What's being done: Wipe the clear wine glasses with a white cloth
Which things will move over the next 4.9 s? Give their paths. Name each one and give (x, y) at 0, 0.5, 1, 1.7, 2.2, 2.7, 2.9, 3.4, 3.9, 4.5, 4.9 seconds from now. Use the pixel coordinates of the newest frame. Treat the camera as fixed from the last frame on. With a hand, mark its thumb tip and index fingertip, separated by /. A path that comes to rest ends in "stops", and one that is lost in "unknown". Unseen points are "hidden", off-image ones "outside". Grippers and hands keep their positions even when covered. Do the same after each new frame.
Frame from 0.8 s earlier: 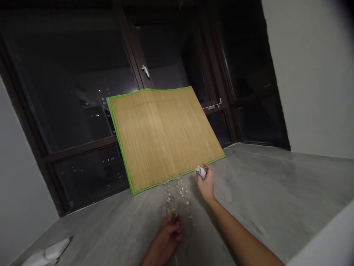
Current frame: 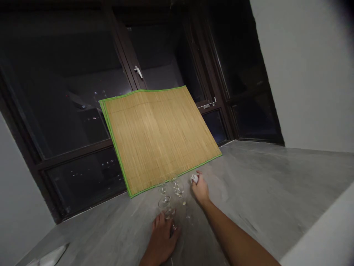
clear wine glass: (166, 208) (166, 208) (166, 209) (166, 210) (137, 257) (112, 234) (108, 241) (108, 236) (97, 249) (92, 252) (90, 255)
clear wine glass: (165, 197) (165, 197) (165, 197) (168, 201) (145, 230) (113, 224) (110, 230) (110, 227) (107, 232) (104, 233) (102, 234)
clear wine glass: (163, 188) (163, 188) (163, 188) (165, 194) (150, 220) (117, 216) (116, 220) (114, 216) stops
left hand: (178, 227)/(175, 211) (177, 227)/(175, 211) (178, 224)/(176, 203) (179, 225)/(179, 207) outside/(165, 241) (129, 237)/(131, 223) (125, 246)/(128, 229) (124, 242)/(126, 226) (115, 255)/(118, 237) (107, 264)/(112, 244) outside/(109, 247)

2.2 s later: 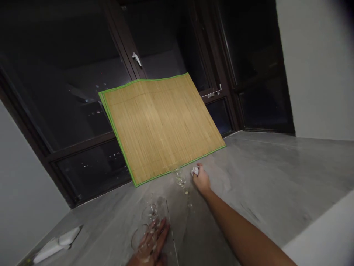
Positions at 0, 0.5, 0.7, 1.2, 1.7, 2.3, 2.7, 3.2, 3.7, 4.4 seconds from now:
clear wine glass: (142, 239) (119, 218) (115, 224) (115, 221) (106, 231) (101, 233) (99, 236) stops
clear wine glass: (149, 216) (119, 210) (117, 215) (116, 212) (114, 216) (111, 217) stops
clear wine glass: (153, 207) (123, 203) (121, 206) (120, 203) stops
left hand: (165, 256)/(167, 226) (135, 222)/(136, 209) (131, 229)/(133, 215) (130, 226)/(131, 211) (122, 236)/(125, 221) (116, 243)/(119, 227) (113, 246)/(117, 229) (107, 251)/(112, 234) (157, 241)/(157, 226) (191, 193)/(188, 184)

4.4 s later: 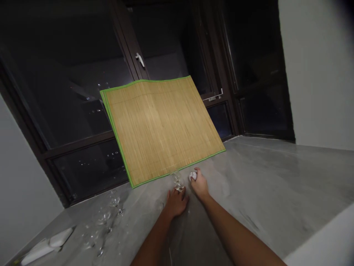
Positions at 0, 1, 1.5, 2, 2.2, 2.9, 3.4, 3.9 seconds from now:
white cloth: (192, 176) (192, 176) (192, 177) (192, 177) (192, 177) (186, 180) (175, 189) (174, 190)
clear wine glass: (92, 240) (92, 240) (92, 240) (92, 240) (92, 240) (88, 250) (90, 248) (149, 224)
clear wine glass: (179, 187) (133, 209) (130, 210) (125, 212) stops
clear wine glass: (176, 179) (132, 200) (131, 200) stops
left hand: (189, 197)/(186, 188) (141, 218)/(140, 206) (137, 218)/(138, 210) (128, 226)/(131, 219) (125, 231)/(127, 224) (92, 247)/(81, 245) (93, 245)/(90, 239) (144, 237)/(148, 216)
right hand: (193, 177)/(194, 169) (193, 177)/(194, 170) (193, 177)/(194, 170) (192, 177)/(194, 170) (192, 178)/(193, 170) (185, 180)/(185, 172) (175, 191)/(173, 180) (175, 192)/(172, 181)

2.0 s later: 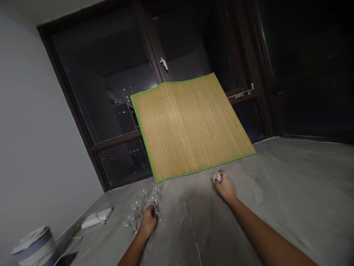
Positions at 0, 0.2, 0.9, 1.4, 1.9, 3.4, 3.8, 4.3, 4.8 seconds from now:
white cloth: (217, 177) (216, 177) (210, 180) (199, 188) (198, 188) (189, 191) (190, 189) (185, 193) (185, 205)
clear wine glass: (128, 222) (128, 222) (127, 226) (128, 225) (175, 216) (180, 199) (181, 198) (179, 198) (177, 203)
left hand: (155, 214)/(157, 208) (153, 218)/(155, 212) (130, 225)/(121, 221) (131, 223)/(127, 218) (172, 226)/(175, 208) (175, 208)/(176, 194) (176, 207)/(177, 193) (171, 207)/(173, 192) unknown
right hand: (217, 178)/(218, 171) (217, 179)/(218, 171) (209, 180)/(209, 172) (198, 189)/(197, 179) (198, 190)/(196, 179) (187, 191)/(186, 178) (189, 191)/(190, 176) (187, 197)/(182, 187) (184, 202)/(182, 192)

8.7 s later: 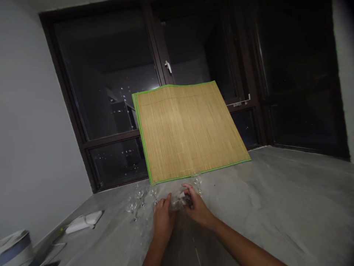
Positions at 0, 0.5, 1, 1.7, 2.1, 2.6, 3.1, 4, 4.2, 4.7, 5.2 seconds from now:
white cloth: (185, 198) (185, 196) (182, 197) (181, 204) (182, 202) (183, 204) (192, 215) (207, 204) (206, 205) (211, 210) (183, 215)
clear wine glass: (173, 203) (175, 202) (174, 201) (177, 203) (177, 203) (176, 204) (167, 201) (205, 182) (204, 182) (204, 186) (203, 192)
left hand: (173, 209)/(171, 194) (173, 211)/(174, 195) (171, 211)/(172, 195) (180, 211)/(176, 196) (177, 213)/(175, 196) (177, 213)/(175, 197) (173, 200)/(169, 195) (132, 207)/(118, 213) (136, 206)/(125, 210) (138, 205)/(127, 209) unknown
right hand: (186, 206)/(182, 186) (189, 202)/(185, 183) (185, 204)/(180, 188) (184, 207)/(178, 190) (188, 203)/(183, 190) (189, 207)/(179, 188) (194, 202)/(186, 182) (205, 186)/(207, 169) (203, 189)/(205, 173) (208, 191)/(211, 172) (186, 205)/(180, 186)

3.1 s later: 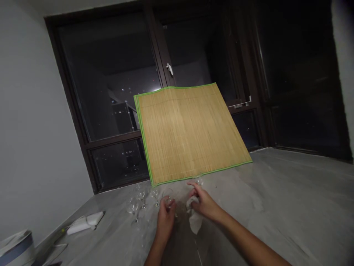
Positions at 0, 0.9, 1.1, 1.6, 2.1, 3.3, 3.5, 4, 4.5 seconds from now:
white cloth: (194, 216) (209, 206) (208, 207) (213, 212) (185, 217) (184, 204) (184, 206) (182, 206) (179, 207)
clear wine glass: (133, 211) (133, 211) (133, 211) (133, 209) hidden (169, 208) stops
clear wine glass: (169, 202) (206, 183) (205, 184) (205, 187) (205, 193) stops
left hand: (175, 202)/(170, 197) (134, 209)/(119, 214) (138, 207)/(126, 212) (139, 207)/(128, 211) unknown
right hand: (196, 204)/(188, 184) (206, 187)/(208, 171) (204, 191)/(206, 174) (209, 193)/(212, 174) (188, 207)/(182, 188) (188, 213)/(182, 191) (191, 209)/(182, 190) (190, 210)/(184, 191) (180, 209)/(178, 193)

